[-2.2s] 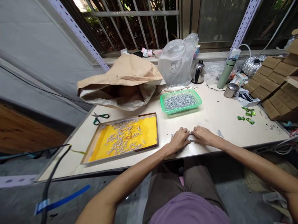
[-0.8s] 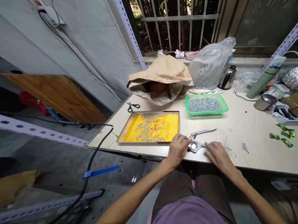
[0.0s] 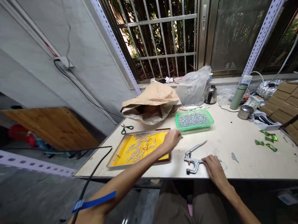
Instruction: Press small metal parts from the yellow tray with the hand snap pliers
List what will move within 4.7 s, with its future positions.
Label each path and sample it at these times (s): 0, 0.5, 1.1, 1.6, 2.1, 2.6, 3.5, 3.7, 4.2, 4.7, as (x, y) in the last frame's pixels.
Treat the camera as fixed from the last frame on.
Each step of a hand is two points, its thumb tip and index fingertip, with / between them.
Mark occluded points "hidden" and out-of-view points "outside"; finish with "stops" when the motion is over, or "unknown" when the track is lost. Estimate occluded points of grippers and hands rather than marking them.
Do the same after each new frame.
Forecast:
silver hand snap pliers: (194, 161) (194, 160) (195, 159) (192, 159) (193, 159) (193, 160) (193, 161) (193, 161) (201, 158) (202, 158)
small metal part: hidden hidden hidden (168, 152) (188, 165) (187, 166) (188, 168) (188, 168) hidden hidden
left hand: (181, 137)/(180, 138) (163, 152)/(165, 151) (164, 154)/(164, 153) (167, 154)/(167, 156) (189, 163)/(187, 167) (189, 165)/(186, 170) (192, 168)/(186, 172) (189, 165)/(184, 172) (201, 167)/(202, 151) (202, 160)/(200, 158)
right hand: (205, 161)/(202, 162) (203, 162)/(201, 161) (201, 161)/(200, 158) (200, 162)/(198, 159) (200, 163)/(198, 159) (200, 162)/(199, 163) (202, 165)/(201, 152) (203, 164)/(202, 155) (208, 169)/(204, 154) (207, 159)/(206, 159)

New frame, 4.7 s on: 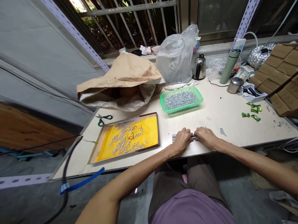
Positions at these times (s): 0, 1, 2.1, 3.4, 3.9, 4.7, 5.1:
silver hand snap pliers: (192, 137) (178, 138) (180, 139) (182, 143) (182, 142) (189, 139) (191, 137)
small metal part: hidden hidden (149, 136) (176, 151) (176, 151) hidden hidden
left hand: (192, 138)/(191, 137) (188, 166)/(189, 163) (150, 134)/(148, 138) (178, 150)/(175, 153) (180, 151)/(175, 154) (189, 147)/(190, 134) (191, 143)/(190, 137)
right hand: (197, 137)/(196, 137) (166, 142)/(168, 144) (185, 140)/(183, 139) (193, 145)/(189, 146) (192, 149)/(186, 128) (195, 147)/(191, 135) (196, 142)/(194, 137)

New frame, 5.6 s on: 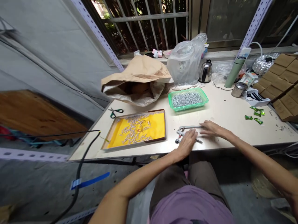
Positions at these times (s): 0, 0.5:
silver hand snap pliers: (187, 132) (181, 136)
left hand: (196, 140)/(199, 134) (205, 154)/(203, 147)
right hand: (199, 133)/(198, 128) (181, 134)/(179, 136)

